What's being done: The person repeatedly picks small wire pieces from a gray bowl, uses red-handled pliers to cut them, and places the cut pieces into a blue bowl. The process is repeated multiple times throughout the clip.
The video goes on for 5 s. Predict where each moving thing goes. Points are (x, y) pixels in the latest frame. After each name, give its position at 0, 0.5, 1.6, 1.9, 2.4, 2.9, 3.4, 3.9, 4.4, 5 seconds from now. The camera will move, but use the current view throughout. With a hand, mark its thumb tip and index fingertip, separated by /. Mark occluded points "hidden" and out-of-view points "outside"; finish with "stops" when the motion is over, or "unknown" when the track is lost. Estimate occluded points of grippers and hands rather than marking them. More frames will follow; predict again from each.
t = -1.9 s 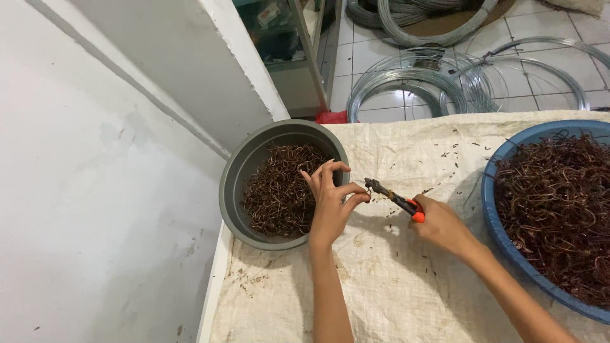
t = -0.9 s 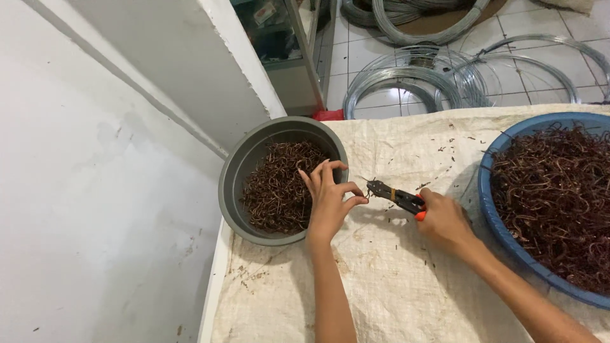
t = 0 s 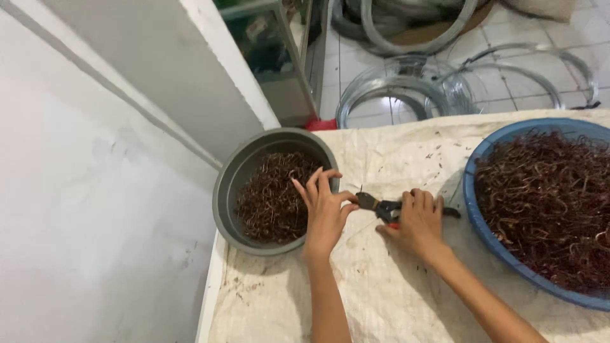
small rusty wire piece: (359, 197) (485, 166) hidden hidden hidden hidden hidden hidden hidden hidden
left hand: (362, 205)/(357, 204) (480, 172)/(478, 165) (278, 211)/(271, 208) (285, 210)/(274, 206) (283, 211)/(276, 210) (264, 196)/(259, 197) (272, 189)/(268, 193) (276, 189)/(272, 195) (274, 210)/(267, 213) (274, 213)/(259, 209)
right hand: (380, 229)/(405, 197) (431, 207)/(422, 203) (305, 199)/(302, 191) (301, 208)/(295, 199) (294, 197)/(294, 196) (293, 187)/(293, 185) (285, 195)/(282, 186) (290, 199)/(294, 193) (295, 208)/(295, 196) (300, 210)/(301, 202)

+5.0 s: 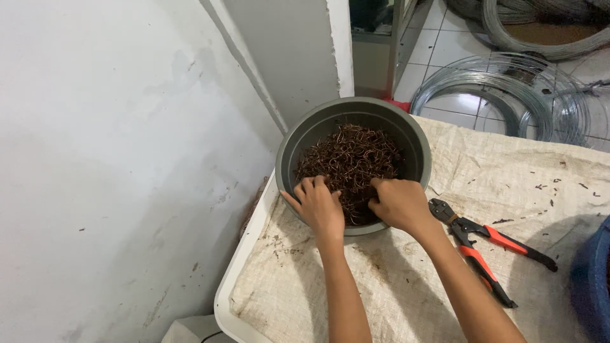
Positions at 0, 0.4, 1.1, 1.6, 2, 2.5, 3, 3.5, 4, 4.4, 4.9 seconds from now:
small rusty wire piece: hidden hidden hidden hidden (359, 163) (366, 164) (357, 172) (360, 173) (362, 174) (374, 166) (469, 188)
left hand: (340, 193)/(325, 183) (336, 188)/(320, 181) (328, 187)/(316, 181) (340, 180)/(328, 177) (341, 180)/(333, 175) (342, 175)/(338, 177) (345, 172)/(334, 172) (348, 175)/(339, 174) (352, 181)/(346, 176) (363, 176)/(355, 173) (460, 200)/(454, 193)
right hand: (372, 201)/(375, 191) (371, 191)/(371, 180) (360, 152)/(354, 150) (367, 150)/(370, 147) (361, 161)/(360, 158) (369, 165)/(367, 161) (370, 169)/(367, 165) (373, 171)/(371, 168) (369, 171)/(369, 169) (380, 165)/(381, 162) (483, 182)/(480, 177)

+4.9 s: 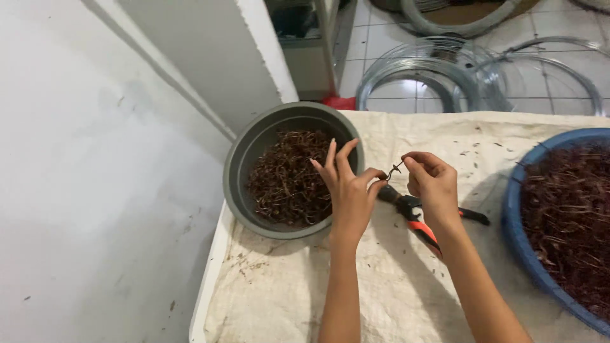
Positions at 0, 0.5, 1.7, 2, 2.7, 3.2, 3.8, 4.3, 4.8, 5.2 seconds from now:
red and black pliers: (421, 213) (421, 213) (421, 213) (421, 213) (424, 214) (424, 211) (432, 202) (437, 201) (436, 200) (438, 206)
small rusty wire piece: (395, 169) (419, 178) (414, 185) (410, 188) (404, 182) (404, 179) (394, 174) stops
left hand: (388, 182)/(381, 177) (413, 193)/(405, 187) (414, 192)/(403, 187) (407, 184)/(399, 181) (395, 179)/(388, 180) (393, 177)/(385, 179) (380, 172)/(374, 178) (376, 173)/(371, 179) (374, 170)/(374, 178) (378, 171)/(376, 179)
right hand: (406, 160)/(404, 156) (437, 173)/(432, 170) (417, 188)/(416, 182) (418, 195)/(411, 195) (413, 241)/(436, 198) (432, 211)/(440, 198) (431, 233)/(434, 214) (437, 227)/(431, 220) (430, 215)/(429, 202) (431, 231)/(429, 228)

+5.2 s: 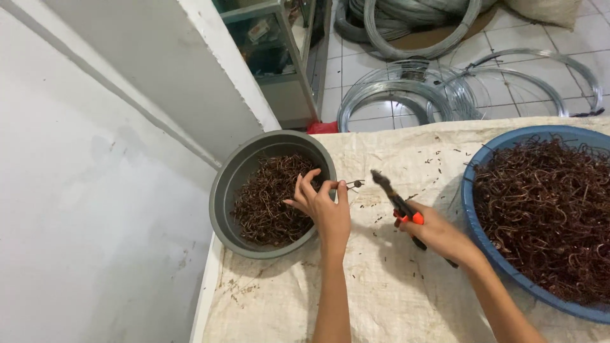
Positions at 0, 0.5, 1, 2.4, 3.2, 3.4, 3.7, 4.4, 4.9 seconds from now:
red and black pliers: (405, 210) (405, 205) (396, 200) (398, 205) stops
small rusty wire piece: (356, 184) (360, 170) (358, 171) (358, 175) stops
left hand: (344, 183)/(343, 190) (350, 171)/(347, 177) (349, 171)/(346, 178) (350, 171)/(348, 179) (345, 171)/(345, 177) (346, 172)/(344, 177) stops
right hand: (399, 233)/(398, 231) (399, 223)/(399, 221) (395, 221)/(396, 223) (400, 222)/(393, 213) stops

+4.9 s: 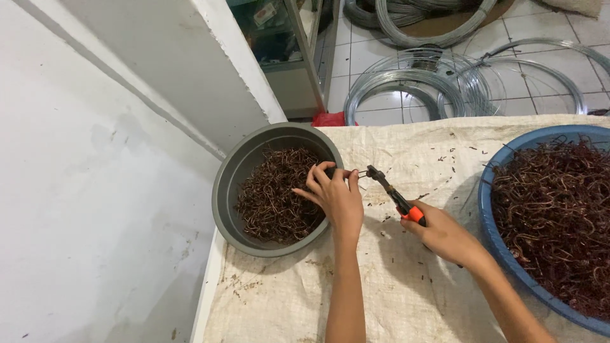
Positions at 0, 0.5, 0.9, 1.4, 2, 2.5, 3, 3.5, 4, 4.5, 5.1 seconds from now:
red and black pliers: (405, 207) (402, 209) (402, 207) (405, 212) (419, 219) (407, 218) stops
small rusty wire piece: (365, 173) (364, 174) (365, 173) (367, 178) (376, 188) (369, 185) (466, 178) hidden hidden hidden hidden
left hand: (356, 171)/(351, 180) (356, 172)/(351, 178) (358, 171)/(351, 176) (361, 172)/(355, 178) (367, 181)/(360, 186) (358, 183)/(351, 187) (463, 185)/(453, 186) (367, 187)/(360, 177) (351, 196)/(344, 185) (306, 198)/(301, 192) (283, 206)/(275, 204)
right hand: (406, 224)/(401, 213) (401, 227)/(399, 219) (403, 230)/(401, 224) (407, 229)/(406, 218) (417, 240)/(420, 234) (382, 229)/(406, 197) (436, 205)/(416, 202) (395, 208)/(388, 203) (367, 208)/(365, 201) (376, 211)/(377, 202) (308, 202)/(306, 197)

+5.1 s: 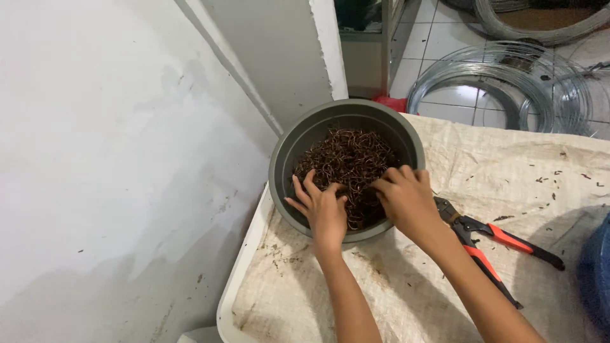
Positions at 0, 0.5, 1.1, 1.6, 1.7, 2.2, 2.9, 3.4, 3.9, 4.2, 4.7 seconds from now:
red and black pliers: (480, 239) (480, 239) (480, 239) (480, 239) (480, 239) (480, 239) (480, 239) (480, 239) (480, 239) (485, 242) (499, 231)
small rusty wire piece: hidden hidden (363, 183) (363, 178) (371, 180) (458, 200) (493, 204) (495, 201) (480, 193) (475, 192) (471, 183)
left hand: (350, 192)/(340, 187) (353, 194)/(345, 186) (354, 184)/(351, 182) (357, 178)/(353, 180) (364, 177)/(361, 179) (462, 203)/(451, 198) (494, 220)/(482, 213) (487, 212)/(477, 211) (474, 204)/(466, 203) (471, 204)/(462, 204) (465, 197)/(457, 199)
right hand: (379, 194)/(376, 188) (384, 197)/(378, 192) (376, 188)/(375, 177) (380, 187)/(381, 162) (387, 178)/(388, 158) (454, 212)/(452, 200) (495, 206)/(494, 199) (502, 212)/(497, 201) (477, 287)/(513, 226) (501, 258)/(517, 242) (494, 257)/(516, 234)

